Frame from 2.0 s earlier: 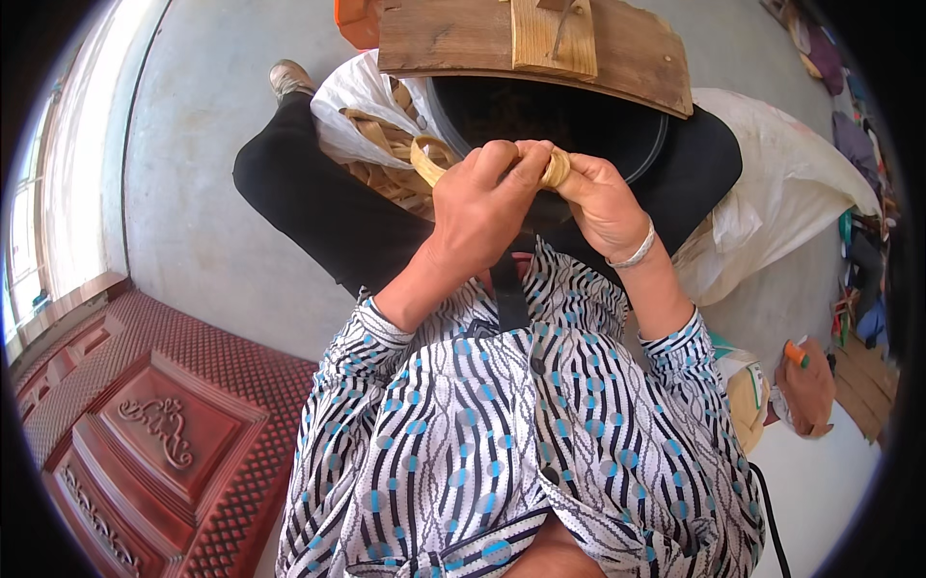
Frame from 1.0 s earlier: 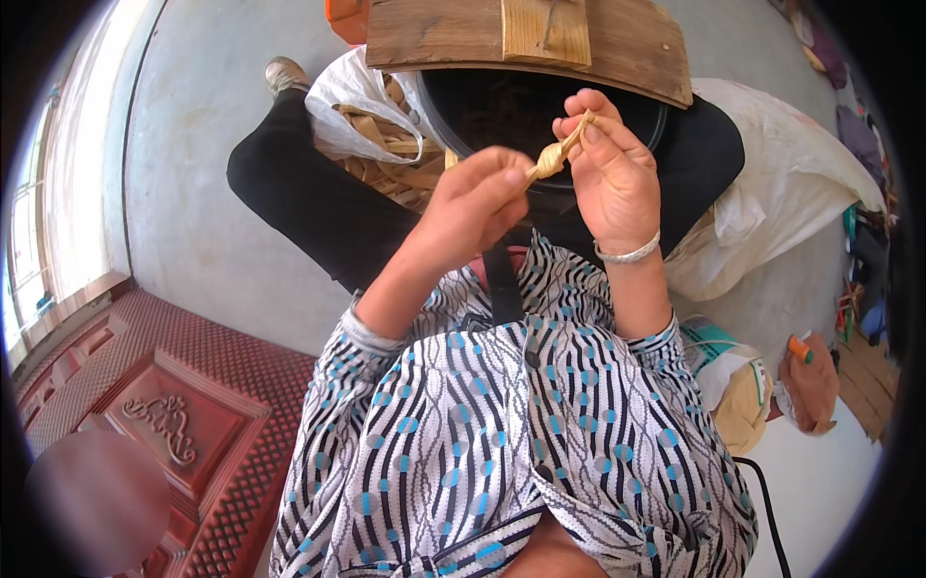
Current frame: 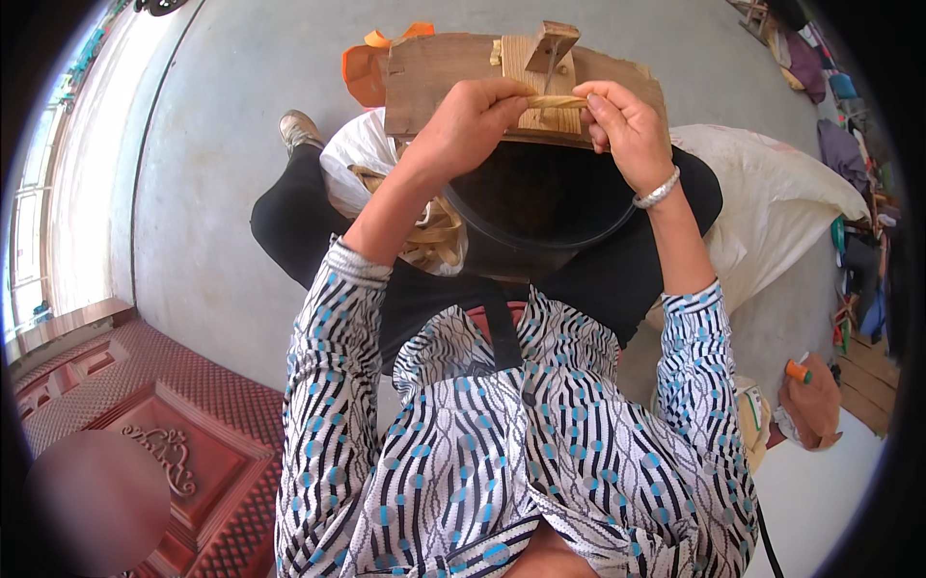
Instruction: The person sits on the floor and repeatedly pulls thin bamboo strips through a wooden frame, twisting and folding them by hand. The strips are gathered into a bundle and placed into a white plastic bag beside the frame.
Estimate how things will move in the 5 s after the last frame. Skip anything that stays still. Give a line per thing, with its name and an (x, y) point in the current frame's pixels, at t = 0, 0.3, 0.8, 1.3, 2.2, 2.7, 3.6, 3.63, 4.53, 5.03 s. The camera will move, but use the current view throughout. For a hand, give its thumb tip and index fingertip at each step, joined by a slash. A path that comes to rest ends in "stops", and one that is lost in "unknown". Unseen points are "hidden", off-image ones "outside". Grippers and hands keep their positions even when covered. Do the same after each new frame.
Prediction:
pale yellow bamboo strip: (550, 103) (540, 84) (528, 132) (506, 215) (532, 224) (544, 212) (476, 204) (475, 197) (539, 159) (542, 205)
left hand: (524, 104)/(527, 100) (522, 75)/(518, 74) (509, 158)/(515, 162) (486, 231)/(495, 200) (513, 232)/(531, 206) (523, 209)/(531, 225) (527, 109)/(524, 120) (526, 98)/(524, 110) (534, 158)/(544, 172) (533, 183)/(526, 199)
right hand: (588, 98)/(574, 98) (568, 88)/(565, 90) (510, 128)/(525, 142) (495, 213)/(473, 192) (527, 221)/(505, 211) (568, 181)/(559, 176) (589, 119)/(578, 113) (586, 108)/(576, 103) (554, 135)/(568, 144) (549, 184)/(562, 195)

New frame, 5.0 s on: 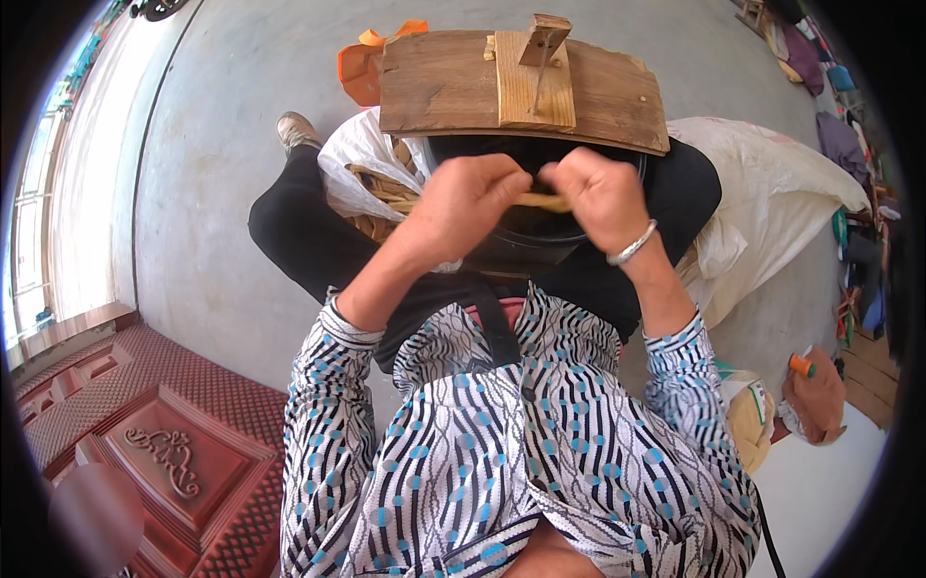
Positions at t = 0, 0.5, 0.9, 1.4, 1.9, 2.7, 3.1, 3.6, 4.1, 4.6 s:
pale yellow bamboo strip: (538, 201) (574, 176) (548, 195) (548, 204) (529, 206) (540, 203) (546, 213) (543, 74) (536, 189) (467, 277)
left hand: (529, 179)/(522, 195) (581, 210)/(583, 182) (527, 214)/(528, 200) (550, 220)/(548, 187) (515, 220)/(518, 219) (519, 216)/(515, 206) (528, 213)/(523, 213) (519, 66)/(520, 66) (516, 124)/(515, 134) (488, 183)/(487, 200)
right hand: (545, 179)/(559, 190) (559, 170)/(550, 145) (537, 194)/(541, 194) (543, 203)/(526, 188) (574, 169)/(560, 156) (548, 200)/(546, 174) (570, 207)/(572, 204) (576, 70)/(572, 73) (530, 131)/(539, 116) (472, 276)/(460, 280)

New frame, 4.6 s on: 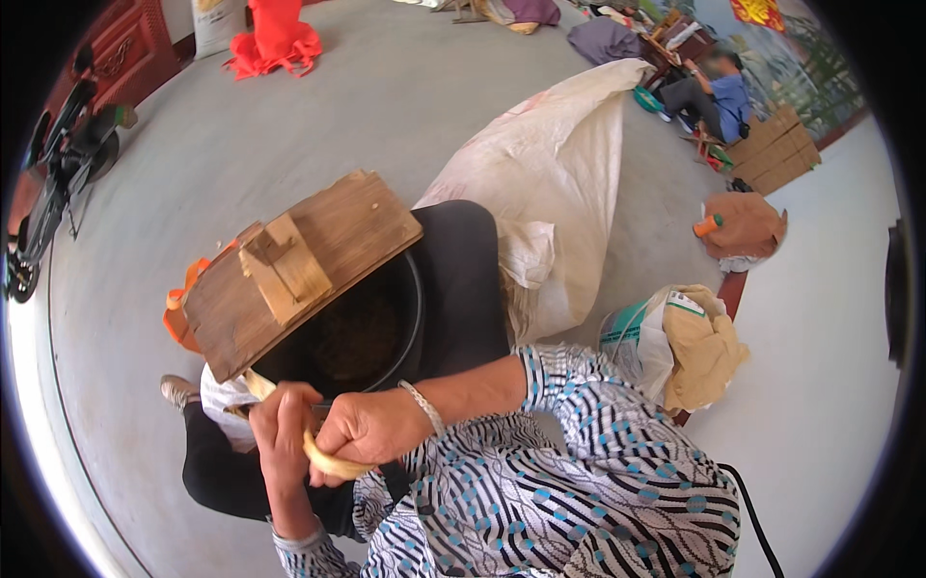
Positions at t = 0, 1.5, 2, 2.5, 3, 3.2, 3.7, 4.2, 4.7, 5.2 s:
pale yellow bamboo strip: (327, 461) (352, 384) (336, 357) (359, 386) (384, 402) (371, 375) (298, 268) (272, 286) (316, 330) (375, 306)
left hand: (294, 389)/(306, 396) (345, 398)/(332, 361) (331, 370)/(343, 359) (337, 401)/(348, 401) (362, 422)/(362, 417) (357, 393)/(354, 387) (278, 283)/(284, 284) (263, 287)/(262, 291) (312, 334)/(304, 347) (306, 378)/(313, 367)
right hand: (325, 462)/(325, 466) (352, 388)/(341, 394) (344, 368)/(334, 362) (354, 355)/(341, 343) (401, 393)/(413, 379) (369, 371)/(366, 358) (317, 249)/(316, 249) (321, 261)/(323, 260) (291, 307)/(305, 308) (339, 374)/(322, 358)

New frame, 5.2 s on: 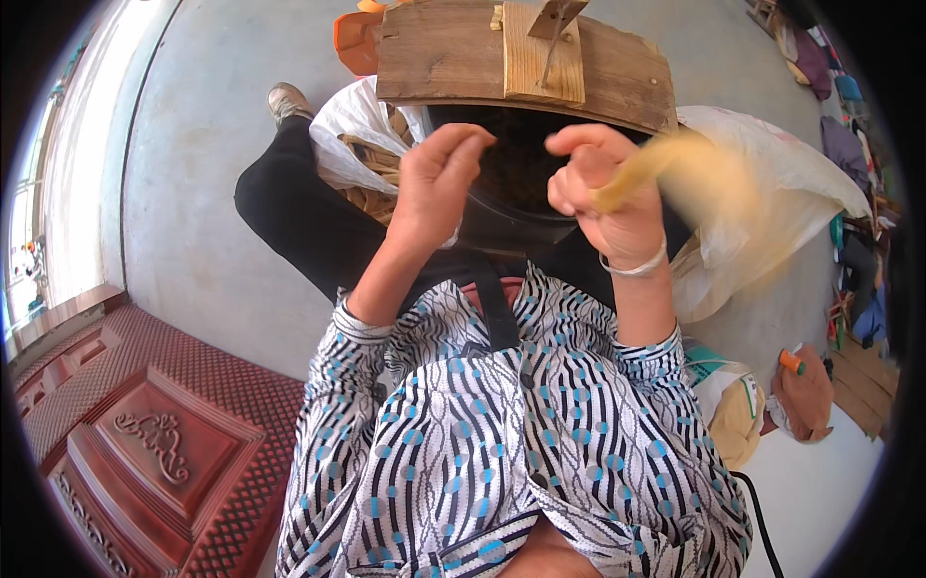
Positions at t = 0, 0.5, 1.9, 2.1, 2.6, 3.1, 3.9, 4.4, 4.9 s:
pale yellow bamboo strip: (673, 162) (500, 207) (519, 196) (522, 184) (504, 193) (512, 182) (519, 202) (514, 204) (560, 177)
left hand: (494, 158)/(503, 154) (499, 187)/(519, 168) (517, 203)/(511, 197) (517, 206)/(515, 201) (497, 201)/(496, 180) (495, 186)/(487, 172) (528, 215)/(516, 231) (482, 204)/(478, 232) (533, 180)/(530, 163)
right hand: (577, 181)/(561, 152) (555, 173)/(537, 166) (532, 172)/(526, 161) (530, 176)/(525, 173) (514, 199)/(514, 188) (533, 184)/(510, 177) (525, 238)/(529, 225) (547, 230)/(547, 215) (572, 186)/(568, 168)

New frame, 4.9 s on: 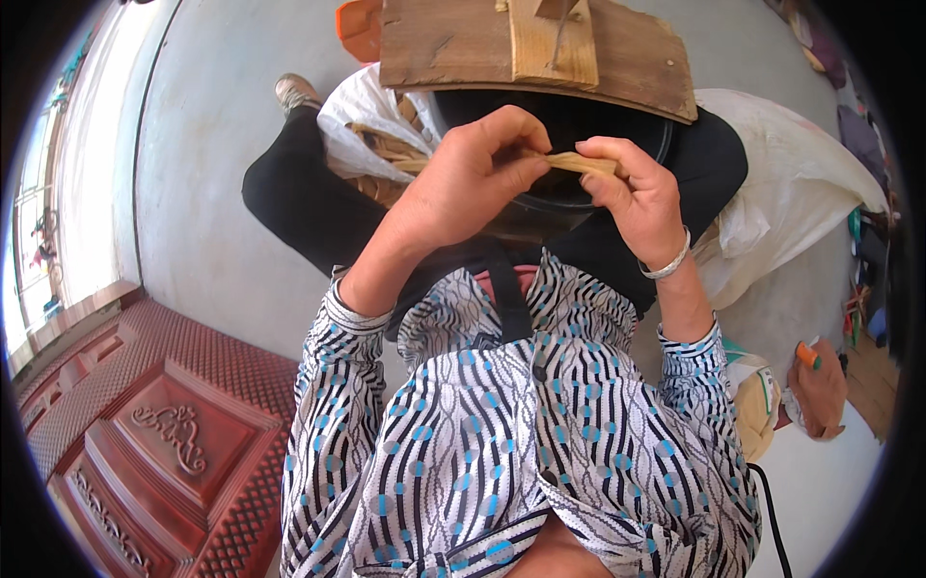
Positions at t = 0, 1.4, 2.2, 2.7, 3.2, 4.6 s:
pale yellow bamboo strip: (572, 163) (482, 72) hidden hidden hidden hidden
left hand: (542, 167)/(540, 149) (459, 59)/(490, 55) (379, 570)/(457, 566) (481, 205)/(479, 200) (432, 167)/(432, 151) (297, 234)/(300, 241)
right hand: (584, 172)/(580, 154) (559, 149)/(553, 148) (479, 114)/(478, 103) (530, 205)/(535, 196) (529, 216)/(534, 207) (849, 289)/(850, 273)

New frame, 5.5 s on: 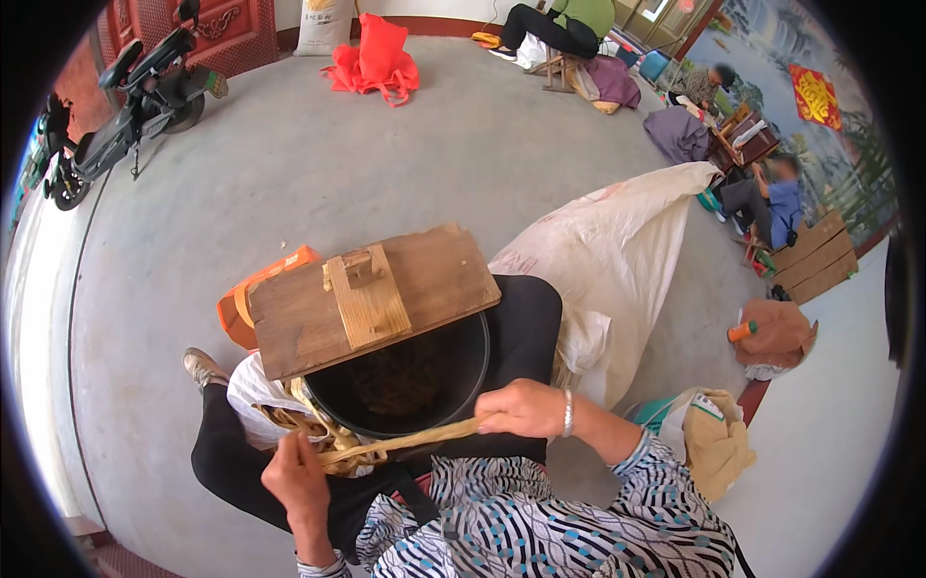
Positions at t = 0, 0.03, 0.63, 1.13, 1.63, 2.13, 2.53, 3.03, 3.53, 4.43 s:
pale yellow bamboo strip: (402, 441) (406, 441) (429, 426) (442, 440) (437, 459) (411, 371) (408, 391) (409, 393) (405, 384) (326, 455)
left hand: (311, 433)/(309, 438) (302, 436)/(302, 442) (446, 437)/(440, 426) (454, 439)/(467, 448) (417, 419)/(432, 432) (418, 396)/(419, 379) (389, 411)/(389, 393) (405, 409)/(399, 379) (389, 392)/(410, 400) (408, 424)/(407, 418)
right hand: (477, 434)/(484, 427) (485, 431)/(493, 424) (437, 433)/(443, 424) (426, 424)/(427, 412) (435, 473)/(417, 476) (399, 370)/(391, 354) (398, 394)/(399, 394) (409, 385)/(389, 378) (413, 366)/(402, 363) (426, 420)/(414, 405)

